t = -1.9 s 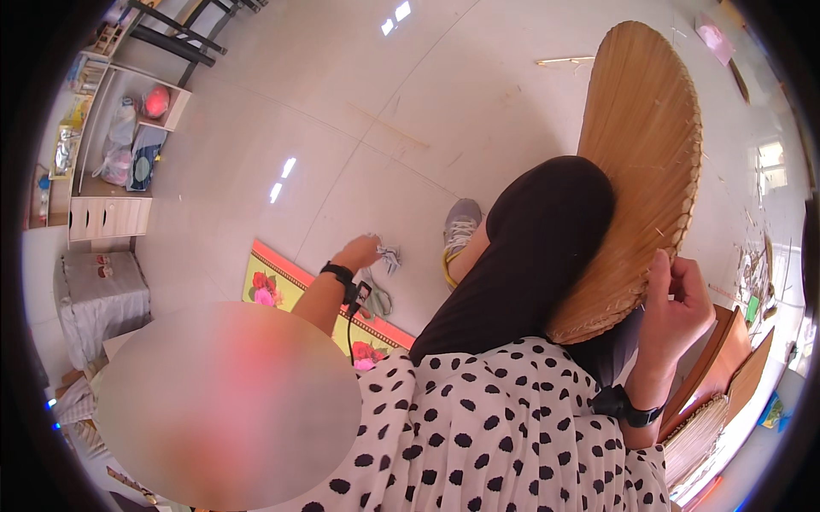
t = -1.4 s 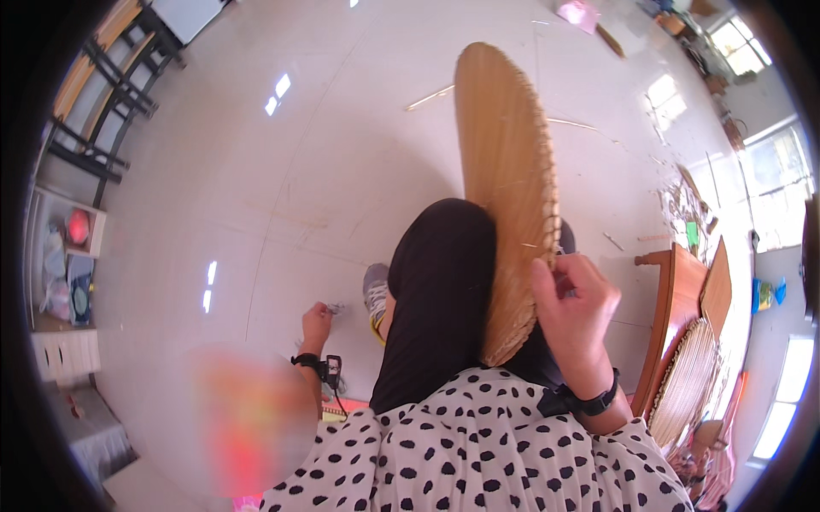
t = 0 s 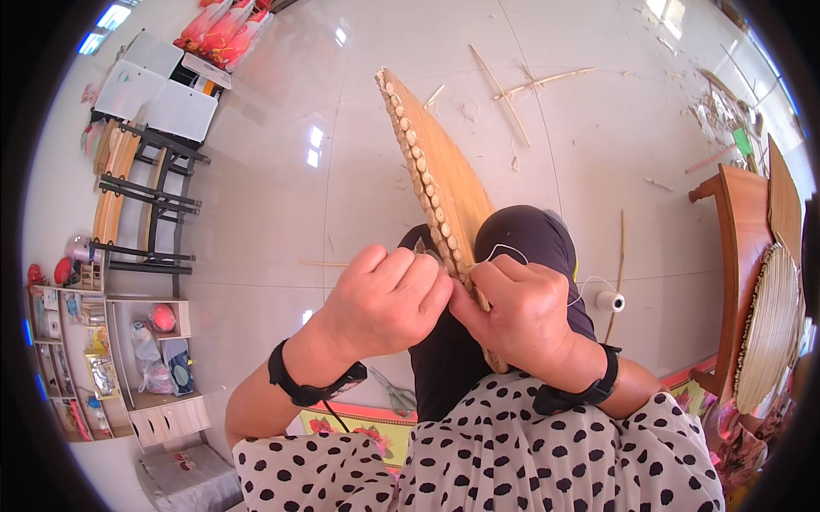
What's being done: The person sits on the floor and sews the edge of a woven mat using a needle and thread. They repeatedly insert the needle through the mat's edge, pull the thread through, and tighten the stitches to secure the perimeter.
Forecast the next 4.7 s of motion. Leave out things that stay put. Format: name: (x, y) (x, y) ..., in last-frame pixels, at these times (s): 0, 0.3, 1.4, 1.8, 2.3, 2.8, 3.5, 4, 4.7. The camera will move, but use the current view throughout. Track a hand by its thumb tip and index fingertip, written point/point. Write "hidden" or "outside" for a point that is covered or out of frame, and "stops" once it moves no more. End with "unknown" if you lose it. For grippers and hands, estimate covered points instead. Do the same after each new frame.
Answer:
small striped cloth: hidden (373, 255) (401, 249) (381, 265) (387, 245) (357, 264) (384, 247) (395, 255) (383, 217)
white thread: (507, 250) (509, 247) hidden hidden hidden (493, 282) hidden hidden (494, 250)
left hand: (420, 279)/(415, 291) (362, 267)/(357, 268) (411, 277)/(410, 276) (412, 280)/(417, 251) (403, 266)/(398, 265) (379, 287)/(379, 276) (427, 296)/(431, 264) (428, 284)/(424, 266) (412, 274)/(408, 285)
right hand: (459, 282)/(487, 297) (465, 279)/(495, 293) (463, 285)/(438, 239) (469, 287)/(433, 233) (472, 285)/(447, 235) (488, 267)/(485, 250) (483, 262)/(485, 253) (480, 262)/(482, 253) (453, 301)/(477, 298)

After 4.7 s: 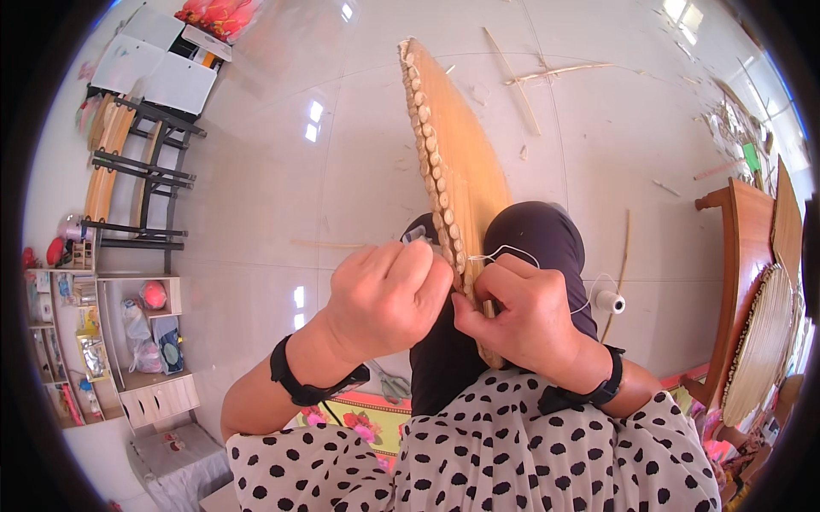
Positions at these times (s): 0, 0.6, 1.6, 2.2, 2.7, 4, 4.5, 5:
small striped cloth: (418, 238) (397, 240) (383, 259) (387, 269) (390, 277) hidden hidden hidden
sewing needle: (471, 259) (435, 269) (435, 269) (435, 269) (435, 269) hidden hidden hidden
white thread: (507, 250) (508, 247) (508, 247) (509, 251) (507, 253) (508, 252) (510, 253) (495, 235)
left hand: (418, 271)/(414, 284) (376, 258)/(377, 254) (361, 258)/(360, 246) (420, 289)/(423, 283) (354, 278)/(369, 252) (409, 287)/(401, 299) (408, 282)/(397, 297) (419, 275)/(407, 294)
right hand: (460, 301)/(487, 300) (462, 297)/(489, 303) (455, 286)/(486, 290) (459, 295)/(490, 303) (459, 297)/(492, 306) (460, 291)/(493, 304) (461, 293)/(490, 302) (469, 283)/(476, 249)

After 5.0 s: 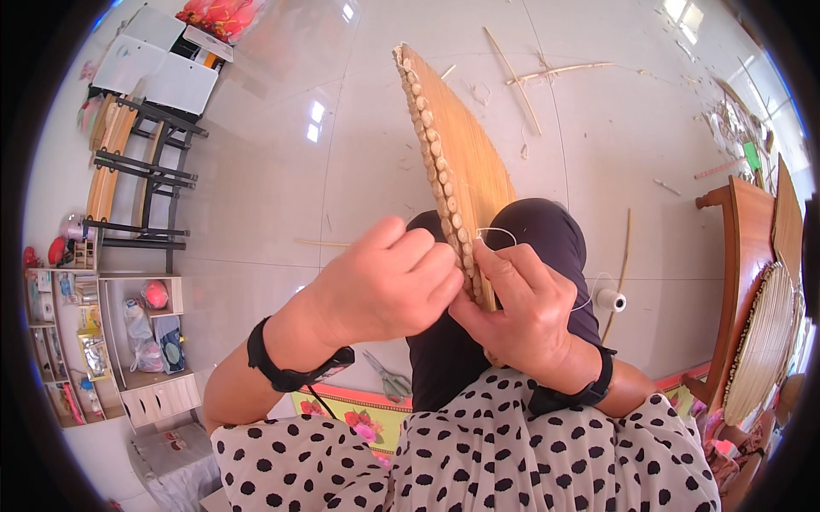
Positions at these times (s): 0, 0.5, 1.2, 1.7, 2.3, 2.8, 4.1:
sewing needle: hidden (449, 259) (451, 263) (453, 266) hidden hidden (392, 249)
white thread: (497, 230) (495, 226) (495, 234) (497, 230) (497, 231) hidden (443, 259)
left hand: (422, 269)/(410, 287) (408, 265)/(394, 283) (424, 291)/(416, 293) (421, 268)/(411, 276) (427, 289)/(430, 280) (431, 280)/(431, 276) (407, 256)/(402, 251)
right hand: (471, 278)/(479, 244) (471, 275)/(477, 245) (475, 285)/(480, 256) (475, 281)/(480, 252) (472, 280)/(480, 251) (464, 283)/(479, 253) (468, 282)/(500, 252)

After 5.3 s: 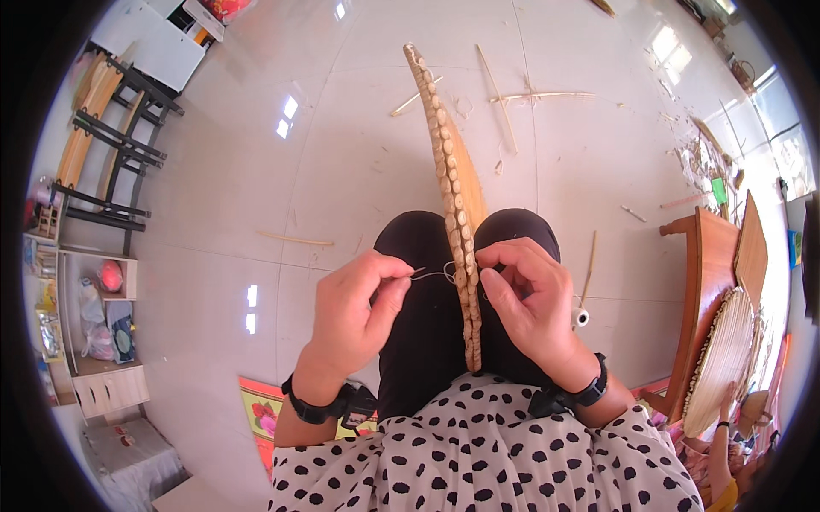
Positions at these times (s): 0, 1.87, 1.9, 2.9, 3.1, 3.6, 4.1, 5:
sewing needle: (418, 270) (443, 332) (443, 332) hidden hidden hidden (292, 255) (252, 242)
white thread: (442, 273) (434, 301) (433, 301) (442, 265) (444, 267) (411, 285) (360, 278) (337, 259)
left hand: (401, 277)/(404, 270) (438, 325)/(438, 320) (438, 324)/(437, 319) (442, 314)/(447, 314) (456, 309)/(452, 308) (344, 285)/(342, 282) (284, 269)/(287, 267) (243, 247)/(243, 246)
right hand: (485, 273)/(485, 260) (474, 262)/(478, 261) (474, 261)/(478, 262) (483, 254)/(480, 263) (479, 255)/(476, 264) (473, 260)/(470, 266) (471, 261)/(470, 263) (439, 266)/(460, 243)

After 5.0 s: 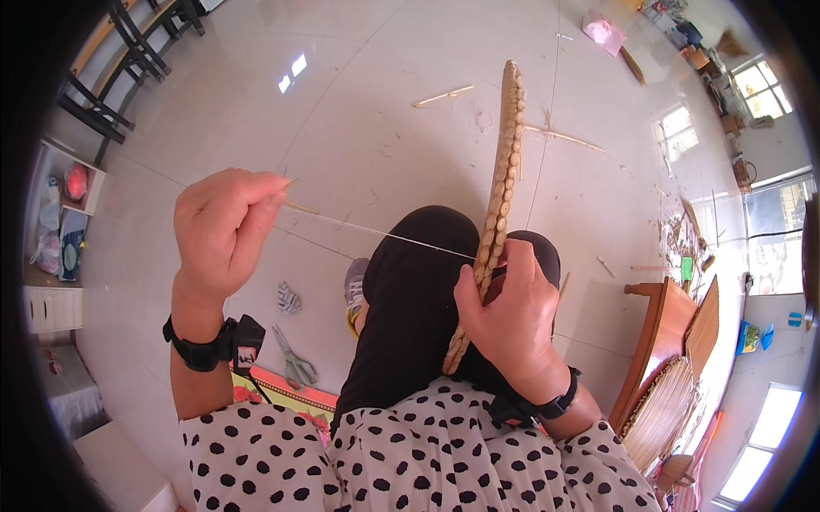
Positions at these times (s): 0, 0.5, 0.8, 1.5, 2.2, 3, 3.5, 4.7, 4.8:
sewing needle: (287, 184) (286, 184) (330, 157) (306, 142) (362, 212) (396, 252) (404, 244) (395, 251) (395, 248)
white thread: (384, 234) (403, 261) (435, 246) (426, 233) (411, 237) (486, 242) stops
left hand: (272, 187)/(276, 185) (259, 200)/(264, 196) (302, 179)/(310, 178) (288, 168)/(299, 161) (261, 204)/(268, 203) (383, 263)/(385, 256) (392, 254)/(394, 249) (385, 265)/(385, 260) (386, 262)/(386, 256)
right hand: (465, 270)/(497, 254) (510, 293)/(533, 283) (532, 277)/(547, 263) (510, 285)/(542, 255) (528, 269)/(551, 259) (532, 267)/(555, 262) (532, 270)/(553, 261) stops

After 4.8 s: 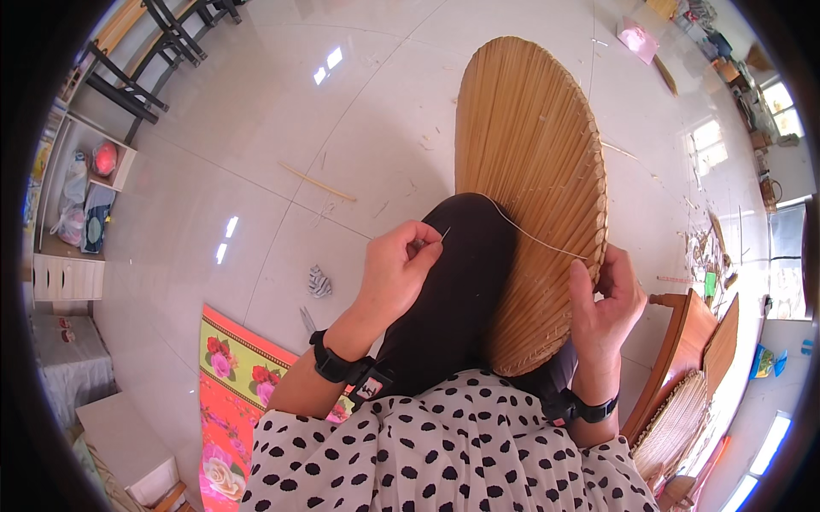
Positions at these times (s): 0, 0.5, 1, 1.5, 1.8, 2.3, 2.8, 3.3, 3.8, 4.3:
round woven straw mat: (537, 202) (540, 201) (542, 192) (547, 183) (547, 177) (556, 199) (544, 200) (542, 196) (560, 203) (563, 211)
white thread: (532, 237) (530, 236) (553, 262) (578, 241) (589, 237) (584, 245) (587, 251) (577, 244) (592, 240) (557, 247)
left hand: (435, 247)/(435, 242) (436, 239)/(436, 227) (541, 275)/(543, 247) (559, 202)/(553, 234) (565, 187)/(562, 228) (576, 175)/(564, 207) (577, 180)/(570, 214) (574, 173)/(563, 205) (578, 174)/(569, 203) (546, 192)/(528, 220)
right hand: (571, 261)/(594, 255) (571, 264)/(592, 253) (563, 269)/(588, 243) (566, 263)/(589, 252) (569, 259)/(589, 260) (557, 257)/(580, 258) (560, 280)/(583, 266) (568, 262)/(593, 271) (566, 258)/(584, 263) (537, 322)/(566, 285)

